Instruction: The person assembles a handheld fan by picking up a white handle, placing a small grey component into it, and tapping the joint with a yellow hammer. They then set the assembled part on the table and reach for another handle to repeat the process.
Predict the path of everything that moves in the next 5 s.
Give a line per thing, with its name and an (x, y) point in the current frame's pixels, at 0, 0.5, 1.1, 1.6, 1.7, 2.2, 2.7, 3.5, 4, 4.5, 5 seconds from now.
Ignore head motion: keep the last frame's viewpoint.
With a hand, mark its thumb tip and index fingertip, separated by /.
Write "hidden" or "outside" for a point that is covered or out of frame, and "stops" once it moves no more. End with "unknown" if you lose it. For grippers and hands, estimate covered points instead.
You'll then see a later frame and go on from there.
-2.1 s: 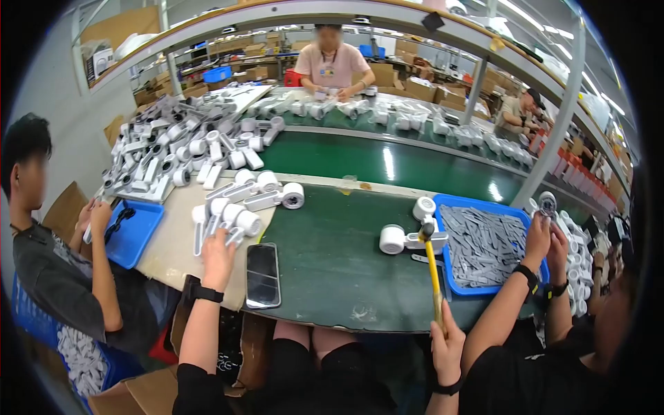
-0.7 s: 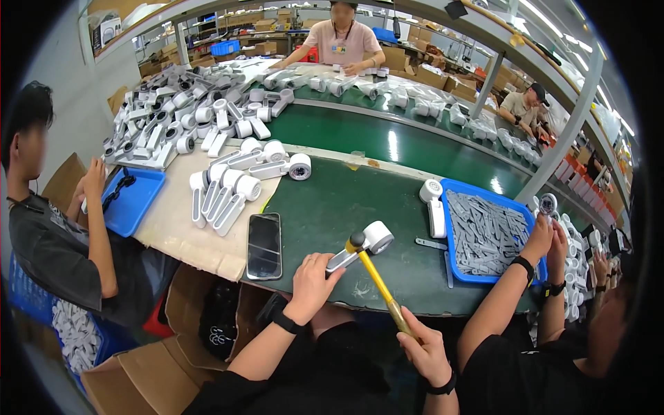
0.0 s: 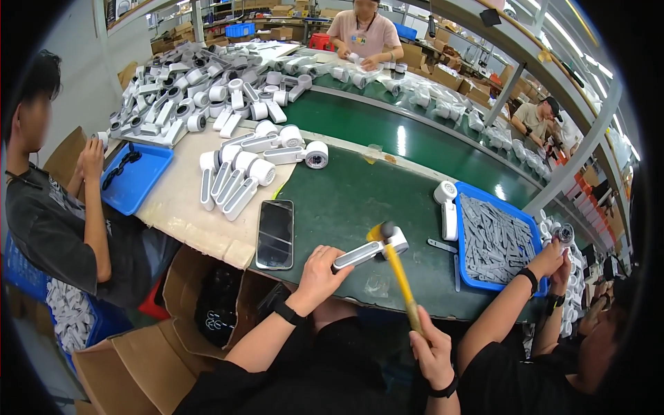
yellow hammer: (400, 276) (390, 278) (376, 286) (375, 289) (380, 290) (400, 280) (411, 277) (379, 277) (366, 284) (354, 287) (394, 270)
white handheld fan: (370, 250) (368, 251) (369, 250) (370, 250) (368, 252) (369, 253) (366, 245) (357, 240) stops
left hand: (351, 268)/(344, 259) (351, 268)/(344, 259) (350, 268)/(341, 260) (351, 269)/(343, 260) (350, 268)/(343, 259) (350, 269)/(343, 259) (338, 249)/(348, 247) (342, 262)/(334, 255) (341, 262)/(329, 258) (337, 267)/(324, 262) (342, 265)/(334, 253)
right hand: (409, 338)/(417, 309) (403, 343)/(410, 313) (397, 343)/(400, 313) (398, 344)/(402, 315) (401, 345)/(405, 317) (412, 333)/(418, 305) (415, 336)/(423, 307) (395, 334)/(400, 306) (392, 340)/(394, 311) (384, 339)/(385, 309) (402, 321)/(409, 293)

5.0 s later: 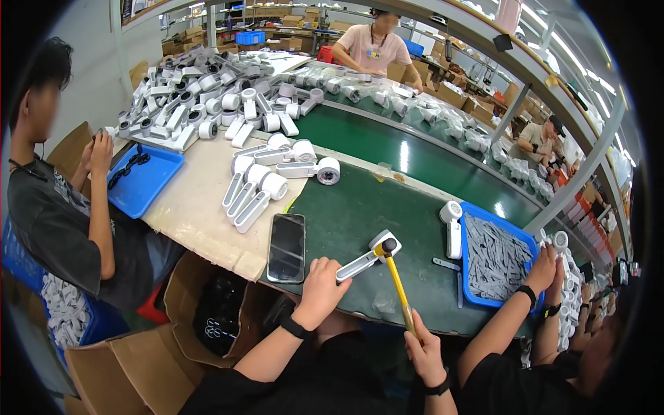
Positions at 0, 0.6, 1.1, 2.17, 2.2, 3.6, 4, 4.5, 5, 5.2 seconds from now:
yellow hammer: (399, 287) (423, 290) (443, 297) (392, 302) (389, 300) (383, 300) (364, 311) (362, 314) (397, 299) (397, 298)
white handheld fan: (368, 258) (289, 199) (264, 200) stops
white handheld fan: (453, 229) (453, 229) (453, 229) (380, 261) (378, 262) (368, 268) stops
left hand: (349, 282)/(342, 270) (269, 211)/(275, 194) (409, 238)/(408, 218) (354, 270)/(349, 257) (350, 271)/(345, 258) (350, 282)/(340, 273) (346, 287)/(336, 280) (345, 287)/(336, 276) stops
right hand: (406, 337)/(413, 310) (421, 340)/(430, 317) (428, 346)/(440, 326) (398, 354)/(407, 330) (396, 353)/(405, 329) (396, 359)/(402, 331) (391, 357)/(393, 329) (388, 360)/(391, 334) (407, 352)/(413, 327) (406, 348)/(414, 323)

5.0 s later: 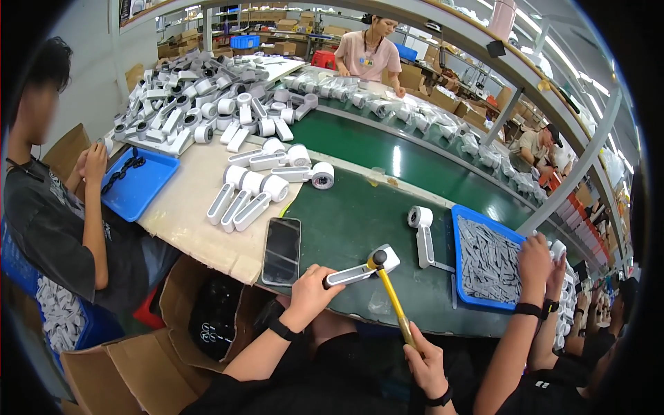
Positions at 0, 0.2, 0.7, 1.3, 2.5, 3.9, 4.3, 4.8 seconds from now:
yellow hammer: (394, 299) (394, 298) (399, 299) (382, 297) (395, 286) (427, 284) (403, 299) (391, 310)
white handheld fan: (362, 270) (364, 269) (359, 259) (360, 264) (358, 266) (253, 213) stops
white handheld fan: (423, 236) (423, 236) (423, 236) (423, 236) (423, 236) (409, 229) (390, 271) (387, 276)
left hand: (342, 284)/(335, 273) (343, 283)/(336, 273) (344, 273)/(339, 262) (343, 282)/(337, 275) (344, 284)/(336, 275) (391, 246)/(384, 238) (363, 284)/(358, 273) (364, 289)/(360, 277)
right hand: (405, 350)/(411, 326) (405, 347)/(411, 322) (407, 352)/(412, 326) (397, 346)/(402, 319) (405, 340)/(411, 315) (424, 328)/(432, 306) (413, 351)/(421, 323) (406, 358)/(412, 332)

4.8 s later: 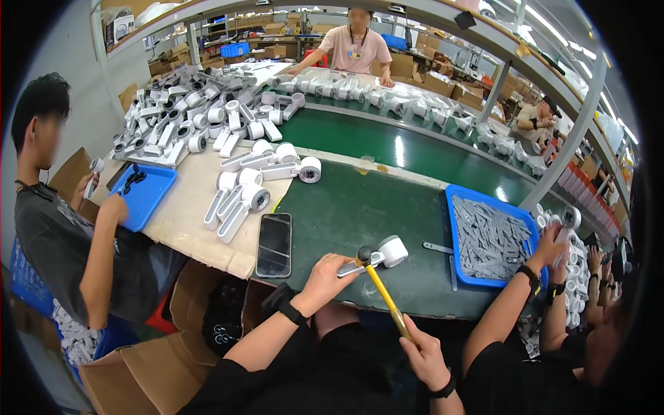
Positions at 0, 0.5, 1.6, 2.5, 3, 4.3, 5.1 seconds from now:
yellow hammer: (384, 294) (372, 295) (381, 291) (398, 283) (399, 284) (405, 285) (400, 283)
white handheld fan: (373, 258) (370, 257) (369, 256) (368, 259) (370, 259) (344, 241) (350, 236)
grey handle cover strip: hidden hidden hidden hidden hidden (364, 269) (343, 240)
left hand: (356, 275)/(351, 263) (348, 276)/(341, 264) (348, 277)/(342, 266) (346, 276)/(341, 266) (348, 275)/(343, 264) (359, 274)/(357, 271) (342, 248)/(339, 236)
right hand: (403, 343)/(407, 316) (395, 344)/(398, 317) (399, 343)/(403, 315) (412, 330)/(418, 303) (411, 333)/(418, 306) (412, 339)/(419, 313) (408, 335)/(414, 310)

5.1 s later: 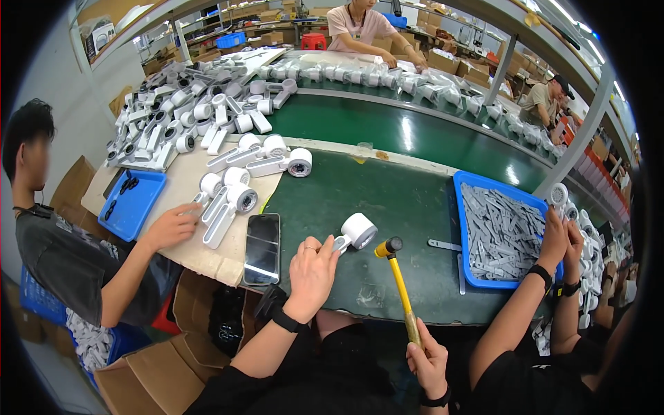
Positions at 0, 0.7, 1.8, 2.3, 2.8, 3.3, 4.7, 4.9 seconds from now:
yellow hammer: (402, 289) (397, 290) (379, 286) (371, 287) (371, 284) (362, 291) (342, 301) (354, 293)
white handheld fan: (345, 239) (344, 238) (357, 253) (354, 253) (349, 252) (350, 252) (348, 256) (348, 257)
left hand: (336, 253)/(332, 240) (336, 251)/(332, 237) (340, 263)/(342, 249) (338, 260)/(336, 248) (333, 268)/(327, 253) (334, 266)/(327, 254) (327, 275)/(318, 264) (326, 276)/(318, 264)
right hand: (410, 347)/(417, 320) (404, 346)/(411, 319) (394, 338)/(400, 308) (392, 341)/(397, 311) (393, 337)/(396, 307) (387, 344)/(391, 313) (375, 356)/(376, 324) (379, 356)/(381, 324)

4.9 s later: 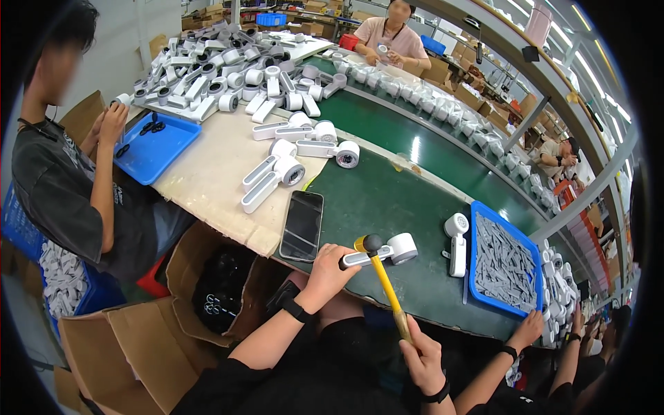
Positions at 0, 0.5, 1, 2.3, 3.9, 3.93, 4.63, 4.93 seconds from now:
yellow hammer: (387, 285) (399, 288) (415, 285) (408, 278) (458, 302) (459, 301) (409, 277) (404, 278)
white handheld fan: (381, 253) (380, 254) (378, 254) (393, 248) (282, 177) stops
white handheld fan: (458, 244) (458, 244) (458, 244) (458, 244) (448, 235) (449, 234) (389, 241) (384, 247)
left hand: (356, 266)/(351, 254) (357, 267)/(352, 254) (356, 268)/(351, 255) (370, 256)/(376, 242) (441, 276)/(452, 255) (440, 274)/(451, 254) (361, 254)/(357, 241) (359, 259)/(357, 245)
right hand: (400, 344)/(407, 315) (400, 344)/(407, 318) (409, 341)/(420, 317) (406, 331)/(415, 307) (440, 342)/(452, 326) (439, 341)/(452, 325) (410, 328)/(418, 306) (411, 326)/(420, 300)

